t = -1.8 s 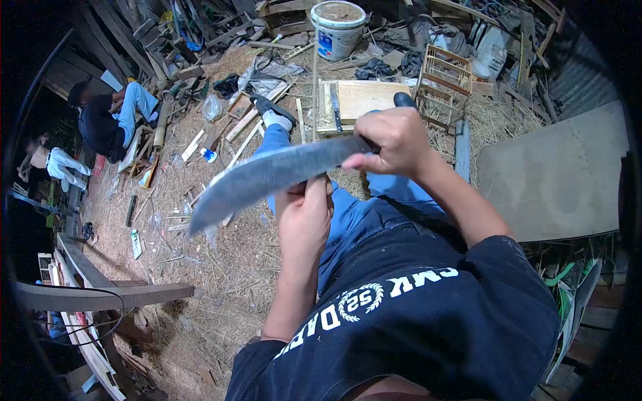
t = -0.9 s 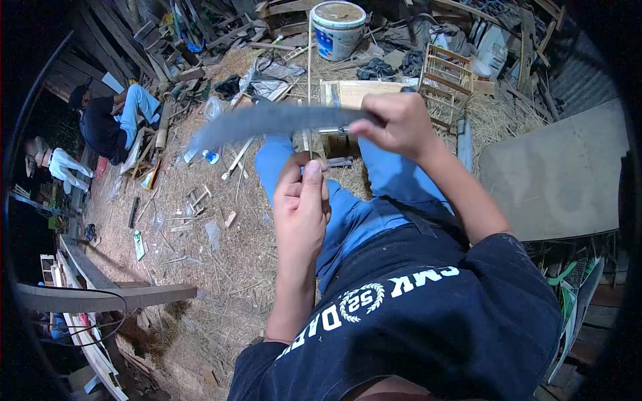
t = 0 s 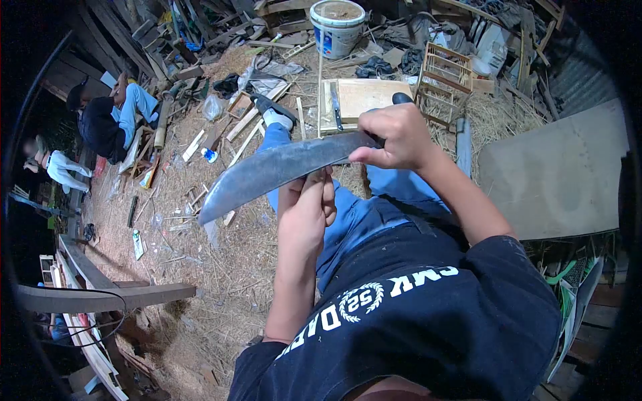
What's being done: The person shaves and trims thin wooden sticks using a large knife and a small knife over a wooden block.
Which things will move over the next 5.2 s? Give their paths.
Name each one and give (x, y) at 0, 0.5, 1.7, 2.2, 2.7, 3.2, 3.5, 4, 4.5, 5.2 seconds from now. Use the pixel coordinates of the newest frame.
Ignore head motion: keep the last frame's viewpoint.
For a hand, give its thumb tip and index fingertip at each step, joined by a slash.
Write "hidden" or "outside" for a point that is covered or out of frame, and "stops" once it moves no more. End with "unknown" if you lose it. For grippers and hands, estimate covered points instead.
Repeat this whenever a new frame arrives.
large machete knife: (301, 159) (298, 174) (398, 19) (399, 29) (387, 42) (313, 171) (326, 93) (301, 173) (343, 41) (341, 46)
thin wooden stick: (319, 128) (313, 130) (346, 121) (349, 145) (342, 147) (336, 140) (326, 158) (315, 149) (309, 164) (304, 165)
left hand: (319, 168)/(326, 167) (313, 162)/(323, 164) (328, 187)/(334, 193) (330, 183)/(337, 196) (342, 146)/(354, 156) (329, 156)/(341, 161) (322, 162)/(334, 173) (311, 168)/(316, 165) (307, 171)/(320, 180) (301, 168)/(313, 176)
right hand: (347, 165)/(375, 140) (343, 169)/(371, 143) (379, 64)/(373, 76) (377, 77)/(373, 81) (374, 85)/(376, 111) (358, 176)/(385, 150) (370, 119)/(397, 109) (346, 176)/(377, 150) (389, 89)/(406, 96) (386, 86)/(399, 102)

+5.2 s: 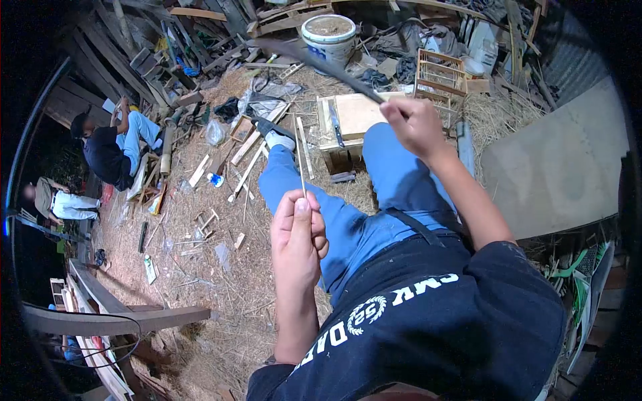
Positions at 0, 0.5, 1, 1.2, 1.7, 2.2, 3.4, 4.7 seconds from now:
large machete knife: (331, 68) (321, 94) (307, 206) (330, 75) (310, 121) (307, 206) (314, 221) (308, 216)
thin wooden stick: (304, 190) (312, 197) (321, 180) (306, 194) (309, 194) (320, 179) (334, 189) (326, 189)
left hand: (302, 194)/(314, 201) (307, 202)/(320, 213) (319, 204)/(326, 203) (303, 198)/(316, 206) (309, 203)/(316, 206) (318, 204)/(322, 203) (335, 208)/(335, 205) (329, 209)/(333, 206)
right hand: (377, 104)/(393, 117) (364, 123)/(389, 120) (351, 202)/(375, 174) (378, 114)/(395, 118) (357, 148)/(385, 138) (353, 202)/(378, 173) (360, 216)/(377, 185) (356, 214)/(383, 187)

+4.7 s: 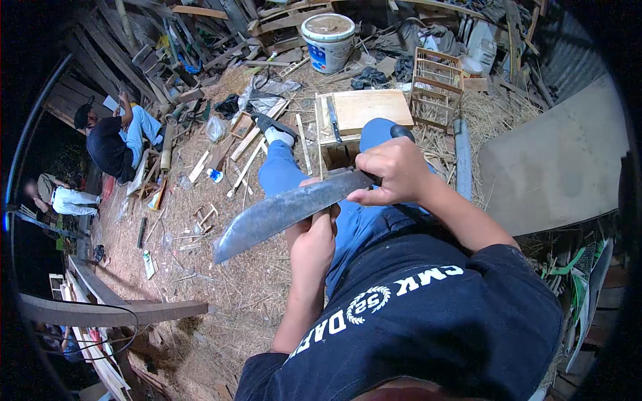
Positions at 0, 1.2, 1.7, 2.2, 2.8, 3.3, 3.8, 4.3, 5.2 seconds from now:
large machete knife: (303, 202) (333, 187) (336, 194) (350, 125) (375, 94) (331, 189) (393, 56) (329, 174) (389, 97)
thin wooden stick: (321, 174) (342, 164) (356, 172) (343, 184) (341, 189) (345, 162) (328, 190) (337, 188) (319, 191)
left hand: (323, 194)/(327, 191) (342, 198)/(348, 201) (357, 194)/(368, 197) (346, 192)/(358, 196) (343, 198)/(353, 199) (345, 195)/(351, 214) (329, 200)/(340, 201) (335, 198)/(344, 204) (319, 199)/(331, 204)
right hand: (349, 199)/(376, 174) (375, 185)/(399, 159) (381, 204)/(409, 178) (398, 156)/(413, 151) (407, 137)/(425, 136) (373, 194)/(405, 158) (418, 104)/(427, 116) (374, 174)/(402, 151) (395, 116)/(399, 126)

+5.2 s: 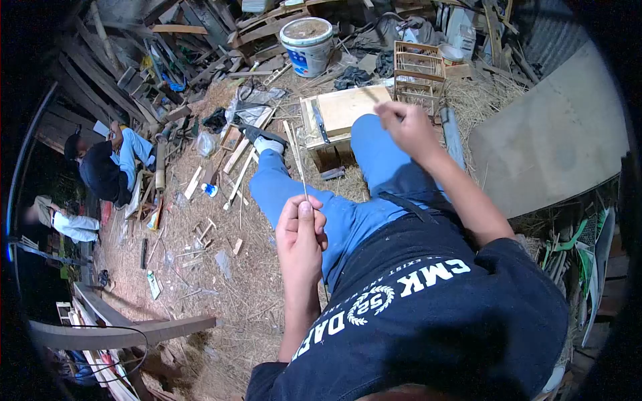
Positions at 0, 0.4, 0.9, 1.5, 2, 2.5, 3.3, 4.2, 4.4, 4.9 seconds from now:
large machete knife: (366, 92) (305, 179) (303, 216) (303, 222) (307, 192) (339, 100) (307, 179) (332, 78) (332, 69) (342, 67)
thin wooden stick: (305, 192) (306, 161) (320, 189) (319, 190) (321, 170) (313, 194) (318, 197) (326, 193) (328, 193) (333, 192)
left hand: (306, 200)/(318, 204) (311, 203)/(319, 205) (317, 213)/(325, 212) (316, 217)/(320, 213) (324, 206)/(333, 206) (314, 201)/(321, 202) (322, 205)/(325, 202) (326, 205)/(331, 205) (327, 205)/(332, 205) (330, 201)/(337, 203)
right hand: (374, 109)/(381, 120) (344, 174)/(374, 145) (343, 205)/(369, 181) (344, 209)/(370, 178) (353, 194)/(376, 171) (372, 131)/(386, 134) (356, 182)/(380, 163) (351, 131)/(357, 147) (344, 138)/(344, 143) (344, 136)/(346, 137)

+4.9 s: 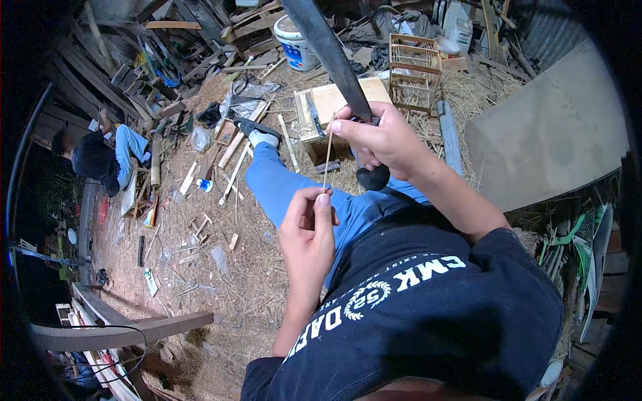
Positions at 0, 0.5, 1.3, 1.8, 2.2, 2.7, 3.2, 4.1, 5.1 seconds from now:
large machete knife: (333, 58) (304, 73) (342, 53) (322, 42) (357, 32) (350, 58) (334, 90) (346, 93) (368, 93)
thin wooden stick: (325, 184) (315, 180) (309, 140) (311, 111) (293, 92) (295, 70) (327, 82) (319, 88) (295, 89)
left hand: (323, 194)/(330, 196) (315, 184)/(324, 192) (309, 142)/(317, 150) (309, 117)/(309, 123) (316, 101)/(315, 97) (308, 56)/(312, 54) (329, 83)/(331, 77) (324, 86)/(327, 83) (298, 89)/(301, 88)
right hand: (336, 128)/(338, 129) (348, 129)/(353, 156) (358, 84)/(362, 103) (325, 75)/(329, 79) (344, 56)/(348, 62) (350, 67)/(347, 74) (352, 96)/(362, 113) (363, 99)/(373, 117) (383, 102)/(392, 118)

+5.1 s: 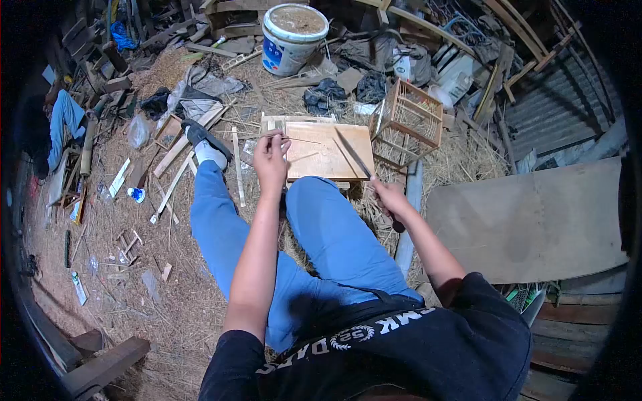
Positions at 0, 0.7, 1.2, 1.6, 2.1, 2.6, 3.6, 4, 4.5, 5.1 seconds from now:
large machete knife: (359, 162) (362, 151) (306, 151) (313, 125) (306, 119) stops
thin wooden stick: (273, 135) (229, 163) (227, 169) (236, 170) (242, 164) (219, 150) (219, 157) (246, 155) (260, 161) (279, 167)
small black-handled knife: (281, 160) (281, 160) (281, 160) (281, 160) (281, 160) (281, 160) (294, 173) (333, 176) (348, 174) (321, 177)
left hand: (278, 137)/(282, 135) (237, 161)/(233, 158) (227, 168)/(223, 167) (245, 168)/(243, 166) (249, 162)/(245, 161) (224, 148)/(221, 148) (227, 153)/(224, 152) (256, 153)/(253, 151) (267, 159)/(263, 158) (285, 166)/(281, 164)
right hand: (373, 179)/(375, 198) (363, 172)/(366, 175) (312, 190)/(321, 172) (337, 145)/(340, 127) (325, 110)/(330, 111) (314, 132)/(316, 134) (305, 187)/(306, 177) (353, 193)/(345, 190) (345, 194)/(339, 190) (323, 187)/(325, 191)

